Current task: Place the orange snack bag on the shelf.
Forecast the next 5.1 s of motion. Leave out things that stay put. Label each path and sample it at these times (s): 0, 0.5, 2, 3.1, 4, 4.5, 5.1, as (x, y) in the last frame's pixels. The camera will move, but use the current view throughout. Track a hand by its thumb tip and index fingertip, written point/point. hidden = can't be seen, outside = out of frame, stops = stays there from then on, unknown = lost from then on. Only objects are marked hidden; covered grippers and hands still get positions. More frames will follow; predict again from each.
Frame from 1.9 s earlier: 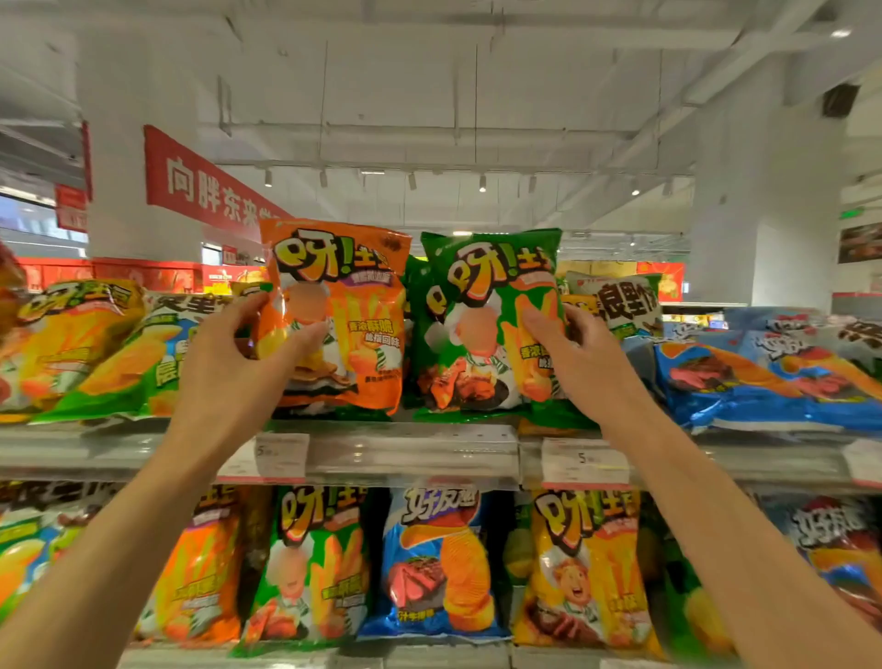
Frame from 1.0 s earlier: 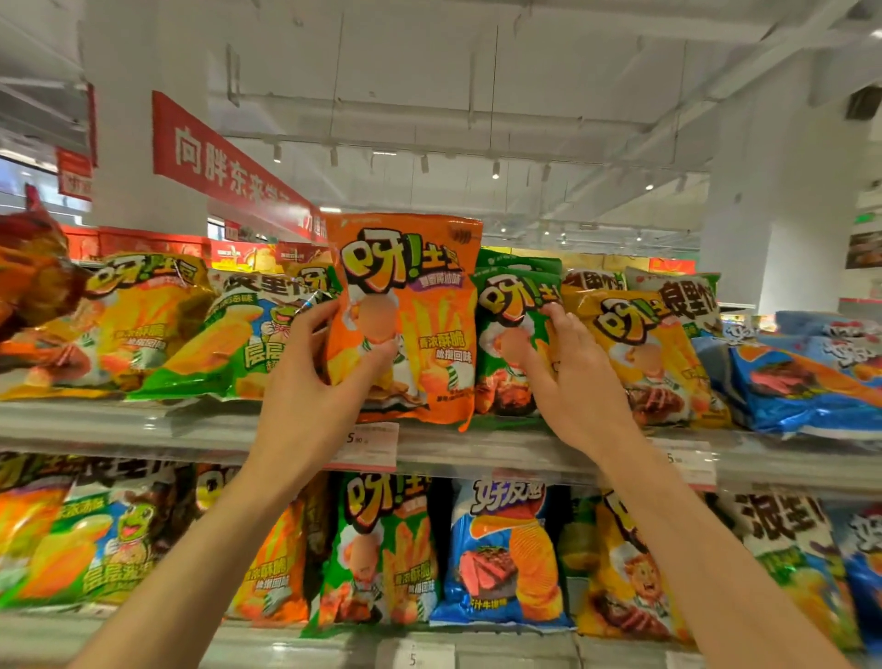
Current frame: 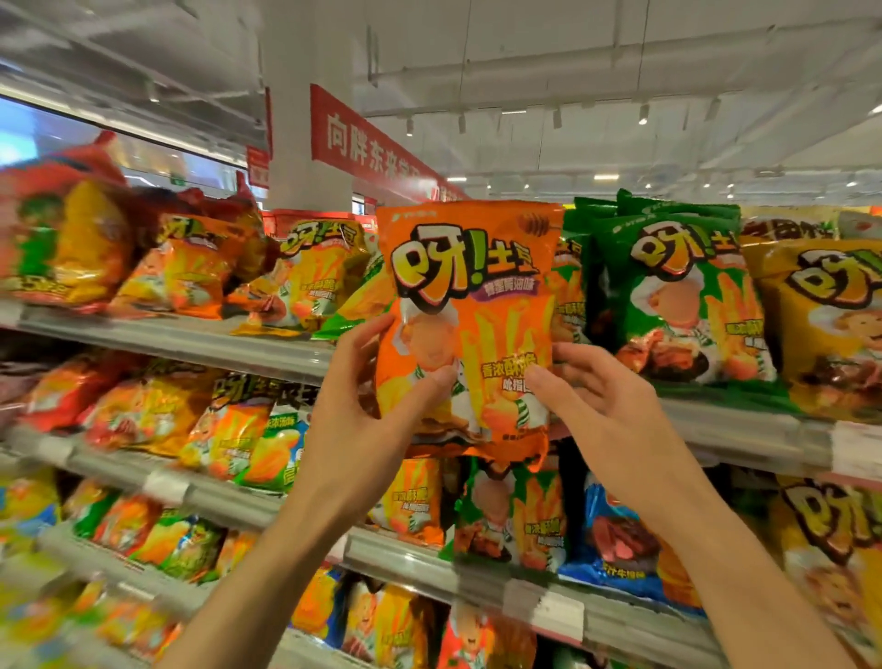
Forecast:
orange potato snack bag: (469, 328) (302, 269) (269, 275) (253, 275) (253, 275) (253, 275) hidden
green and white corn chip bag: (361, 303) (361, 303) (361, 303) (360, 281) (312, 278) (379, 288) (815, 278)
left hand: (448, 381)/(403, 311) (195, 282)/(201, 237) (211, 279)/(217, 257) (267, 293)/(269, 271) (289, 261)/(328, 283) (358, 279)/(388, 274) (789, 277)/(694, 258)
right hand: (535, 372)/(539, 345) (299, 283)/(343, 264) (253, 298)/(300, 254) (364, 281)/(427, 257) (303, 298)/(398, 233) (442, 311)/(478, 263) (872, 332)/outside

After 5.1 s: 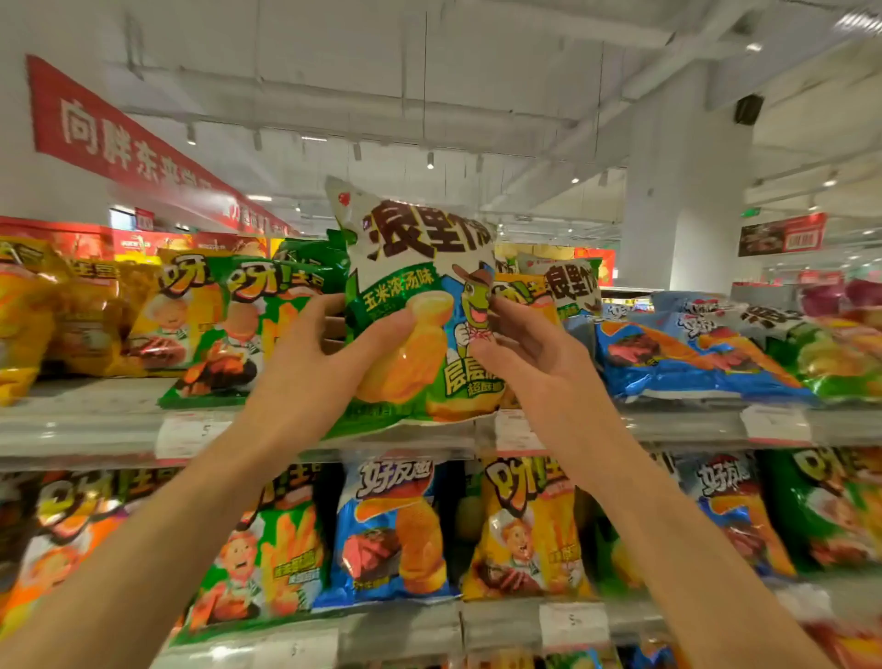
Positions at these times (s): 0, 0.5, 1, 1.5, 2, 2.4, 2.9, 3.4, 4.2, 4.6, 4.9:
green and white corn chip bag: (418, 310) (425, 302) (424, 297) (433, 283) (507, 286) (531, 326) (545, 344) (540, 343) (532, 343) stops
yellow potato snack bag: (526, 314) (526, 314) (523, 341) (519, 311) (625, 303) (653, 318) (654, 316) (552, 291) (234, 290) (147, 290) (157, 309)
left hand: (404, 309)/(369, 292) (418, 300)/(376, 283) (407, 294)/(376, 281) (424, 278)/(386, 264) (521, 276)/(478, 278) (545, 315)/(495, 276) (550, 315)/(523, 288) (571, 285)/(546, 263) (105, 266)/(109, 250) (32, 273)/(8, 245) (56, 292)/(41, 252)
right hand: (472, 347)/(479, 307) (536, 324)/(548, 322) (511, 326)/(561, 332) (535, 278)/(563, 278) (672, 267)/(684, 270) (717, 281)/(727, 282) (723, 283)/(733, 281) (642, 268)/(638, 260) (192, 263)/(246, 241) (162, 312)/(221, 253) (195, 337)/(257, 280)

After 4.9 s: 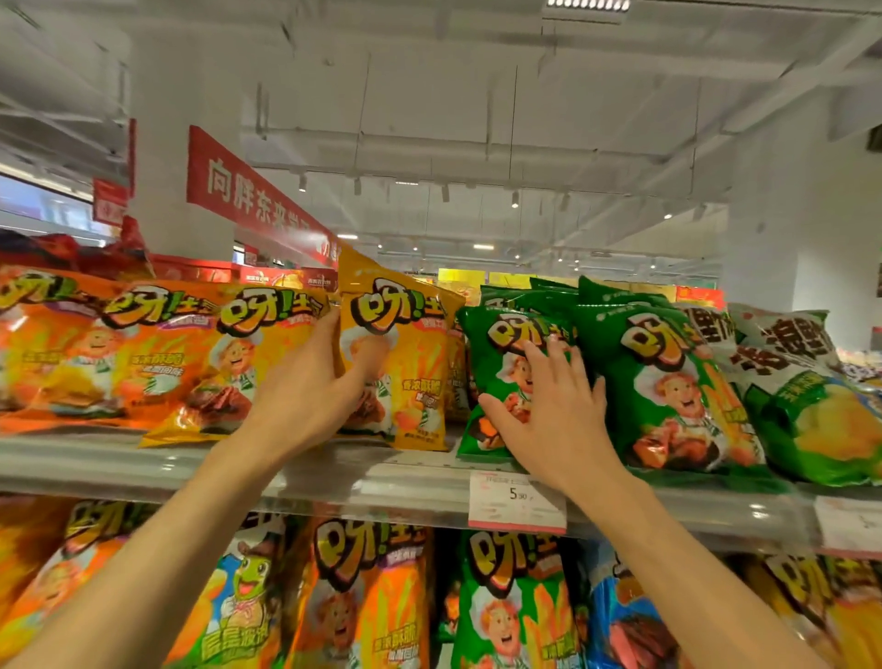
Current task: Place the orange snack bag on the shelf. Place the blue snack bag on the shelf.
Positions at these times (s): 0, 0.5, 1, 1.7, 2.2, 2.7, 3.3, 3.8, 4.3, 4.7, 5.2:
left hand: (382, 344)/(354, 304) (412, 368)/(375, 324) (454, 392)/(442, 369) (784, 462)/(790, 455) outside outside outside outside outside outside outside
right hand: (482, 390)/(526, 333) (488, 388)/(528, 339) (547, 396)/(564, 360) outside/(870, 480) outside outside outside outside outside outside outside

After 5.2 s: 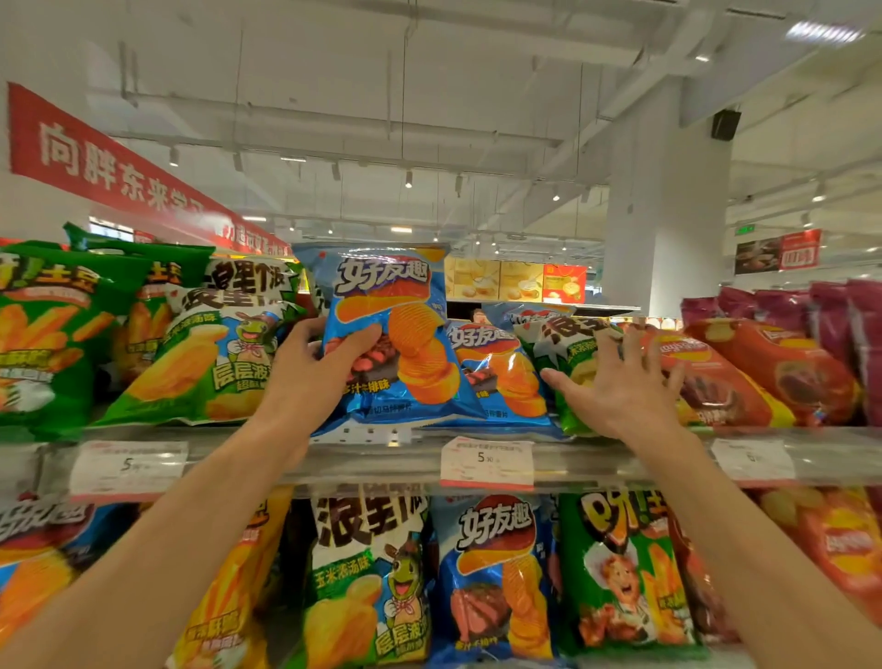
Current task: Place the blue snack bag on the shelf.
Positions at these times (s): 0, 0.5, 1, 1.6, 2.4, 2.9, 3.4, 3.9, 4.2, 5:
blue chip bag: (386, 335) (340, 319) (199, 310) (207, 316) (577, 337) (564, 357) (567, 370) (580, 376) (595, 377) (595, 377)
green and white corn chip bag: (579, 366) (560, 322) (348, 319) (350, 354) stops
left hand: (369, 323)/(343, 314) (321, 310)/(297, 298) (164, 291)/(151, 282) (166, 290)/(162, 284) (456, 370)/(431, 330) (419, 377)/(410, 337) (493, 400)/(472, 357) (481, 382)/(469, 357) (440, 456)/(442, 442) (515, 626)/(518, 610)
right hand: (547, 366)/(606, 326) (539, 327)/(588, 274) (319, 313)/(371, 266) (362, 319)/(356, 307) (604, 318)/(606, 344) (543, 350)/(569, 329) (579, 369)/(577, 329) (582, 385)/(587, 348) (627, 447)/(616, 433) (697, 632)/(686, 632)

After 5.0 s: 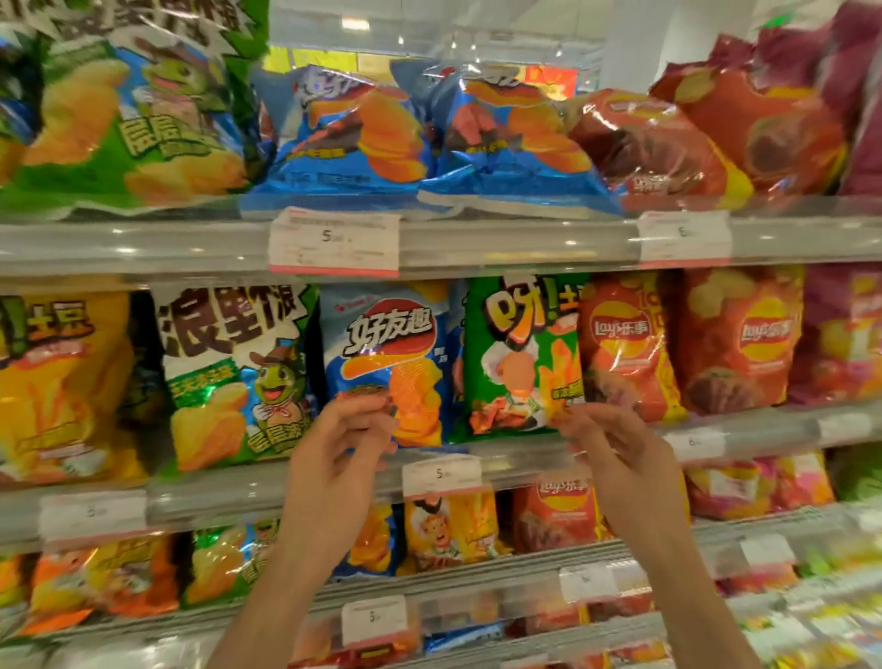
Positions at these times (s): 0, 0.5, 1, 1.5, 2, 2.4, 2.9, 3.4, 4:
green potato snack bag: (524, 356) (532, 353) (529, 353) (530, 400) (428, 427) (109, 499) outside outside outside
left hand: (385, 421)/(389, 407) (509, 371)/(468, 335) (520, 353)/(462, 327) (497, 408)/(466, 381) (392, 450)/(366, 406) (30, 542)/(75, 462) outside outside outside
right hand: (579, 417)/(569, 417) (566, 378)/(564, 372) (561, 371)/(566, 357) (563, 416)/(540, 402) (465, 440)/(461, 416) (141, 538)/(231, 480) outside outside outside

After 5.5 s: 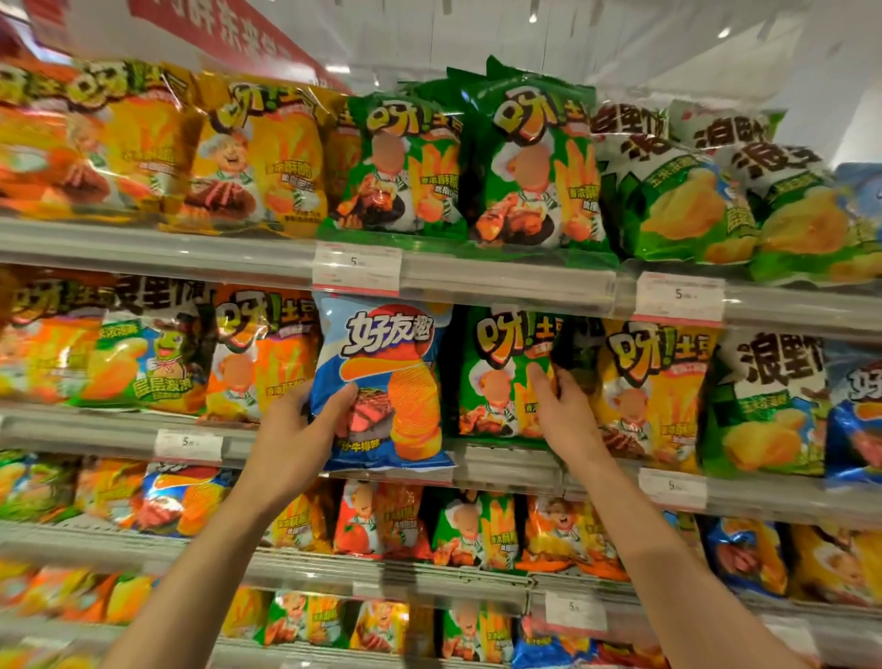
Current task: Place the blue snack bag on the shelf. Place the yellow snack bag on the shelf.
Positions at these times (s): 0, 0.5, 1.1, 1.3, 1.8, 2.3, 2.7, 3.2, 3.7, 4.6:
blue chip bag: (382, 382) (409, 399) (579, 461) (667, 465) outside outside outside outside outside outside
left hand: (350, 387)/(363, 396) (371, 416)/(378, 404) (538, 479)/(538, 459) (626, 486)/(618, 469) outside outside outside outside/(871, 423) outside (696, 505)/(690, 489)
right hand: (536, 362)/(543, 361) (554, 401)/(560, 396) (615, 487)/(628, 460) (714, 496)/(711, 466) outside outside outside outside outside (821, 537)/(806, 534)

